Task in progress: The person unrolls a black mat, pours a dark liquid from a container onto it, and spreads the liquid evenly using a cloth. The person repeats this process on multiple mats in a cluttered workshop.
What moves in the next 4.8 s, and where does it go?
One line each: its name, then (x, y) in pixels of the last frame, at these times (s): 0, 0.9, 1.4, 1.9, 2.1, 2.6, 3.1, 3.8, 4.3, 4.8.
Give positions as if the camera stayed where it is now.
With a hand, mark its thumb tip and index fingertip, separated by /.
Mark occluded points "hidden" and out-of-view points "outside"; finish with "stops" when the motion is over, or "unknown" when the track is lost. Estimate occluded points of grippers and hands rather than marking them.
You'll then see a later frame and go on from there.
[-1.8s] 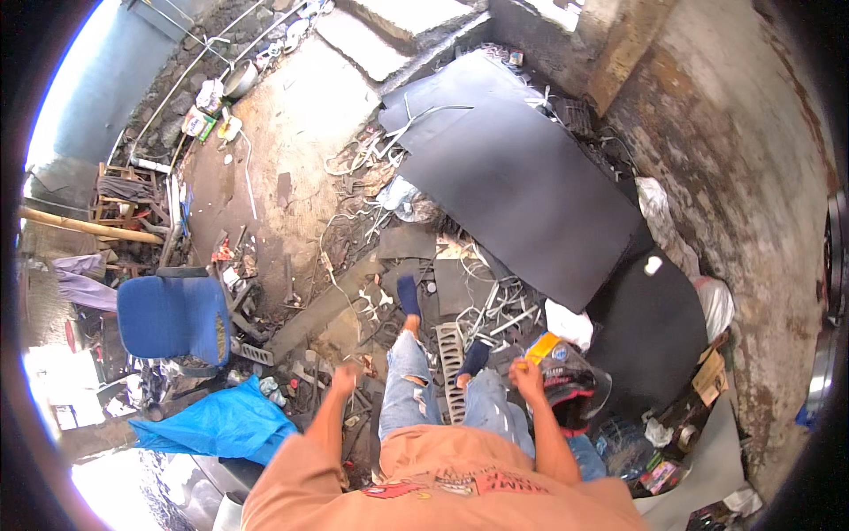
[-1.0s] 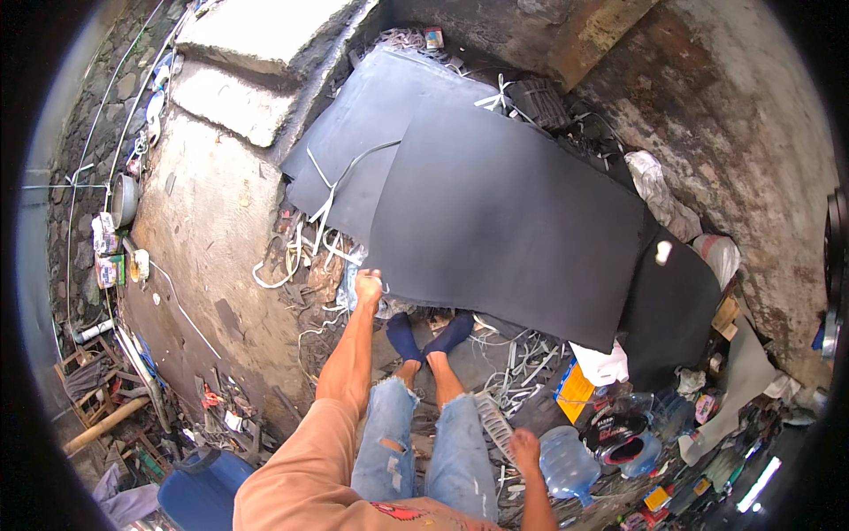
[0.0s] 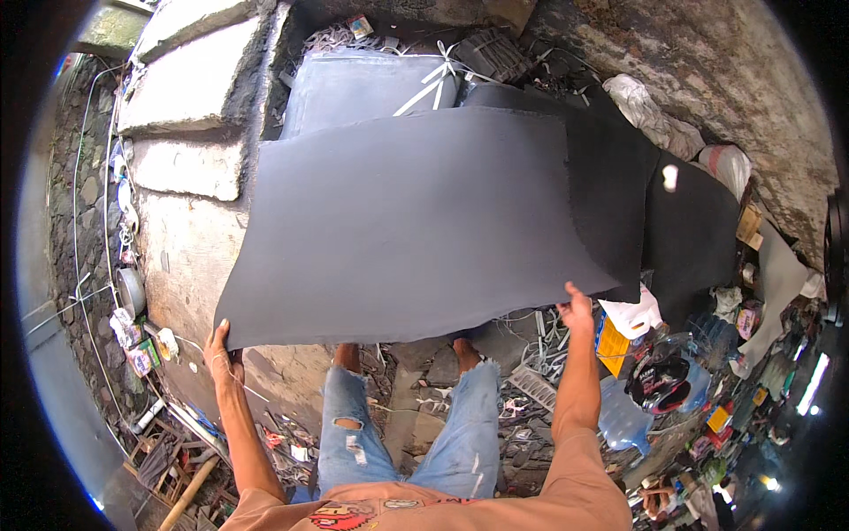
dark grey rubber mat: (405, 228) (289, 259) (97, 293) (134, 204) (176, 204) (233, 199) stops
black textured rubber mat: (604, 186) (604, 186) (604, 186) (604, 186) (604, 186) (480, 205) (470, 190) (388, 298) (270, 292) (225, 187)
left hand: (221, 322)/(224, 316) (167, 362)/(174, 362) (104, 426)/(117, 439) (196, 339)/(197, 343) (218, 326)/(215, 328) (223, 427)/(224, 426) (437, 336)/(410, 298) (186, 346)/(177, 329) (143, 371)/(144, 373) (196, 395)/(197, 395)
right hand: (567, 282)/(568, 283) (555, 259)/(569, 256) (142, 18)/(160, 12) (306, 116)/(321, 105) (441, 276)/(447, 277) (487, 283)/(478, 279) (404, 226)/(416, 253) (562, 312)/(553, 307) (410, 33)/(423, 32) (230, 142)/(248, 127)

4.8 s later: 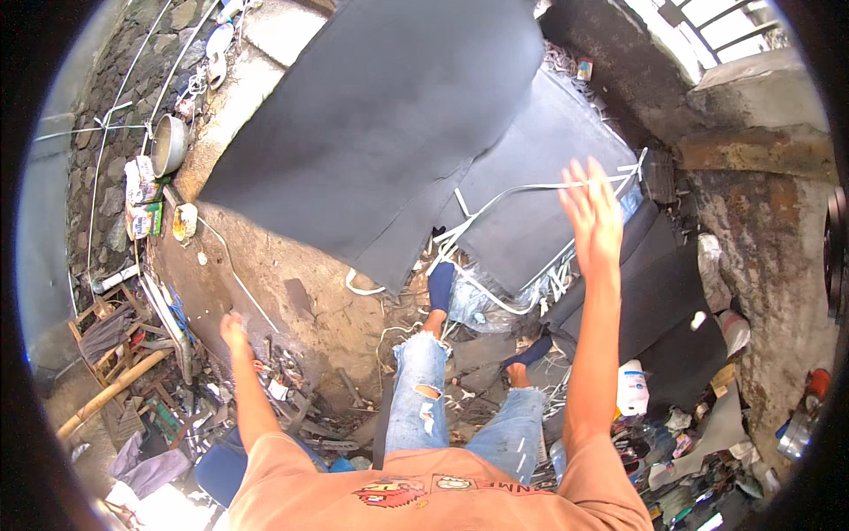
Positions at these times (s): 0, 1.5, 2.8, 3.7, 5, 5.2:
black rubber mat: (637, 285) (641, 330) (649, 413) (244, 187) (394, 128) (395, 136)
left hand: (236, 312)/(235, 311) (562, 322)/(562, 310) (479, 369)/(461, 360) (108, 338)/(115, 323) (390, 222)/(402, 227) (397, 233)/(414, 250)
right hand: (598, 181)/(590, 163) (606, 366)/(622, 346) (671, 372)/(678, 372) (732, 27)/(720, 37) (529, 33)/(528, 39) (526, 43)/(534, 48)

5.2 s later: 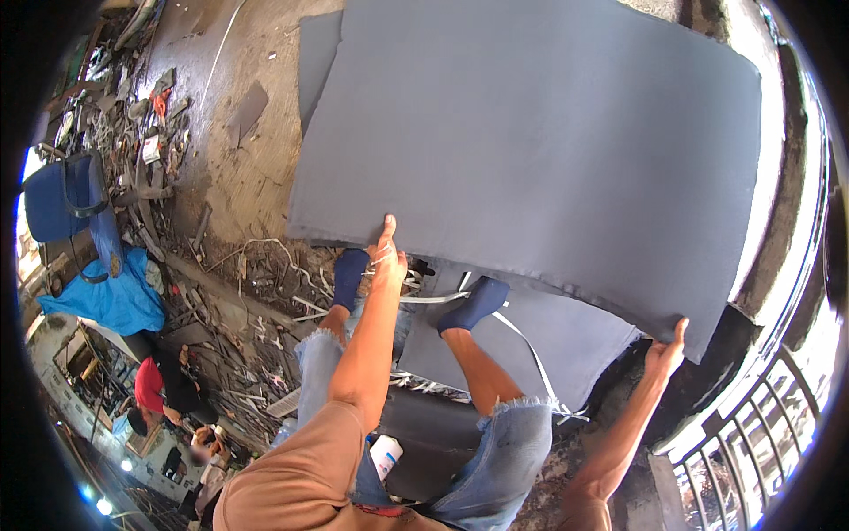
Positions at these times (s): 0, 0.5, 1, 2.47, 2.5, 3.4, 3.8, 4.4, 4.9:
black rubber mat: (531, 153) (504, 154) (392, 163) (385, 126) (383, 125) (339, 153) (228, 335) (237, 516) (220, 513)
left hand: (391, 214)/(380, 230) (380, 281)/(378, 283) (496, 309)/(476, 269) (403, 289)/(407, 286) (399, 284)/(404, 281) (382, 300)/(405, 301) (267, 434)/(286, 423) outside outside
right hand: (686, 321)/(679, 317) (662, 308)/(680, 307) (567, 321)/(577, 300) outside outside outside outside (108, 414)/(107, 381) (122, 418)/(123, 401)

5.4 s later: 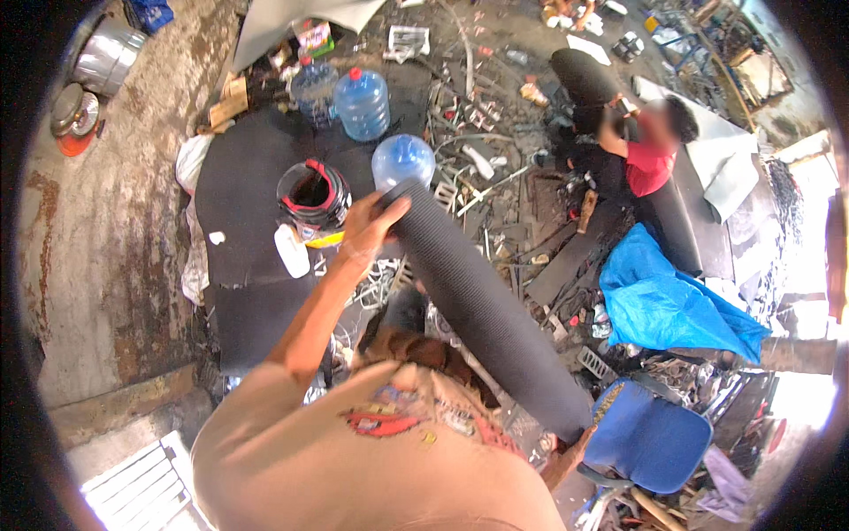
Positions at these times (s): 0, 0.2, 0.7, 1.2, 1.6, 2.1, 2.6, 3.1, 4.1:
black rubber mat: (484, 312) (507, 255) (524, 128) (469, 22) outside outside outside outside outside
left hand: (406, 202)/(402, 198) (454, 133)/(444, 140) (492, 28)/(481, 36) outside outside outside outside outside outside
right hand: (592, 428)/(588, 426) (595, 410)/(592, 412) (610, 270)/(603, 279) (585, 106)/(584, 119) outside outside outside outside outside

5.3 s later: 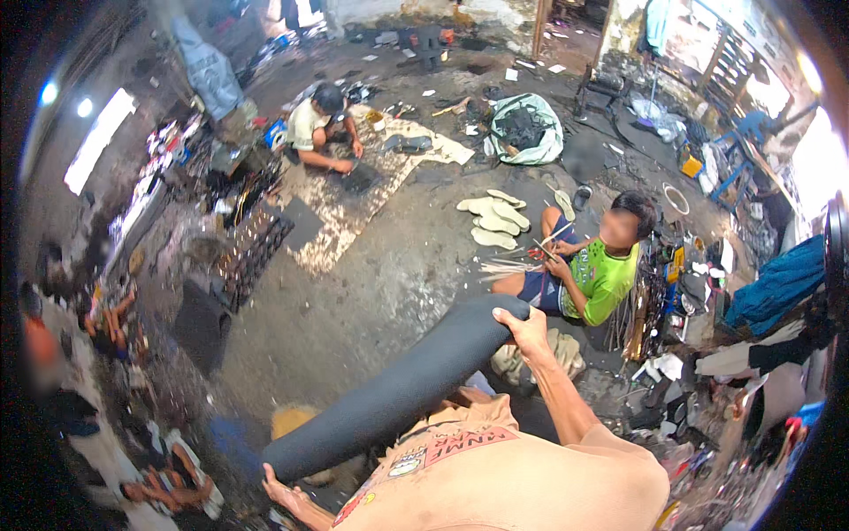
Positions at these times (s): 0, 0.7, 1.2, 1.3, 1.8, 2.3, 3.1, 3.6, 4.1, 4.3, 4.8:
black rubber mat: (398, 392) (391, 176) (442, 85) (448, 72) (487, 44) (503, 28) (540, 12) (555, 15) (574, 17) (577, 16) (583, 18)
left hand: (265, 465)/(265, 475) (270, 215)/(267, 232) (375, 75)/(374, 83) (389, 54)/(390, 59) (452, 17)/(450, 22) (456, 15)/(455, 21) outside/(491, 4) unknown
right hand: (498, 310)/(502, 308) (481, 151)/(489, 158) (537, 105)/(544, 117) (541, 105)/(546, 117) (549, 87)/(551, 97) (552, 42)/(554, 47) (571, 19)/(572, 23) (576, 15)/(579, 19) (584, 16)/(588, 20) (588, 12)/(591, 15) (605, 20)/(607, 23)

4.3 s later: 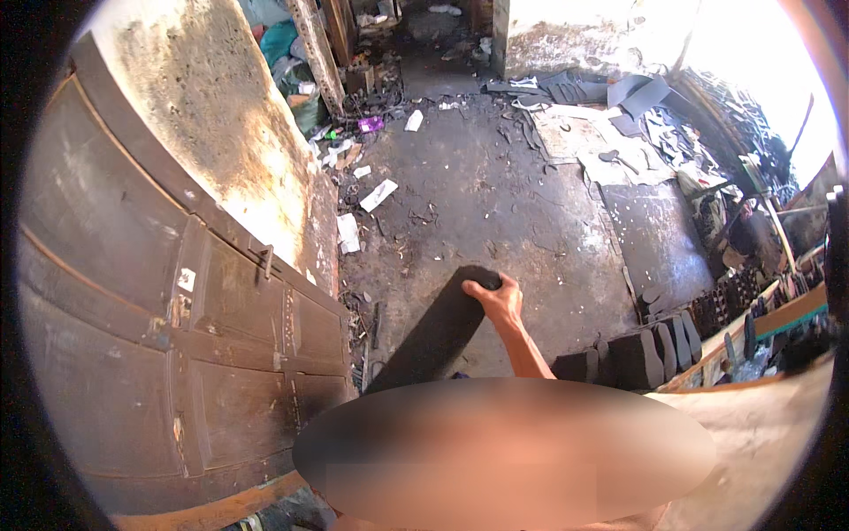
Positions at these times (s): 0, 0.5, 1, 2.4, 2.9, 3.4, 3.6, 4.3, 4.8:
black rubber mat: (424, 348) (444, 280) (466, 196) (472, 143) (477, 169) (495, 146) (504, 137) (483, 157) (478, 150)
left hand: (310, 467)/(318, 462) (317, 297)/(327, 306) (391, 124)/(384, 140) (429, 120)/(422, 134) (432, 123)/(431, 129) (456, 108)/(452, 111) (449, 115)/(455, 115) (462, 146)/(473, 145) (378, 130)/(379, 130)
right hand: (470, 285)/(484, 281) (528, 184)/(537, 189) (568, 168)/(575, 178) (522, 111)/(533, 121) (527, 159)/(532, 157) (486, 101)/(492, 112) (475, 96)/(484, 109) (494, 150)/(498, 155) (461, 207)/(463, 211)

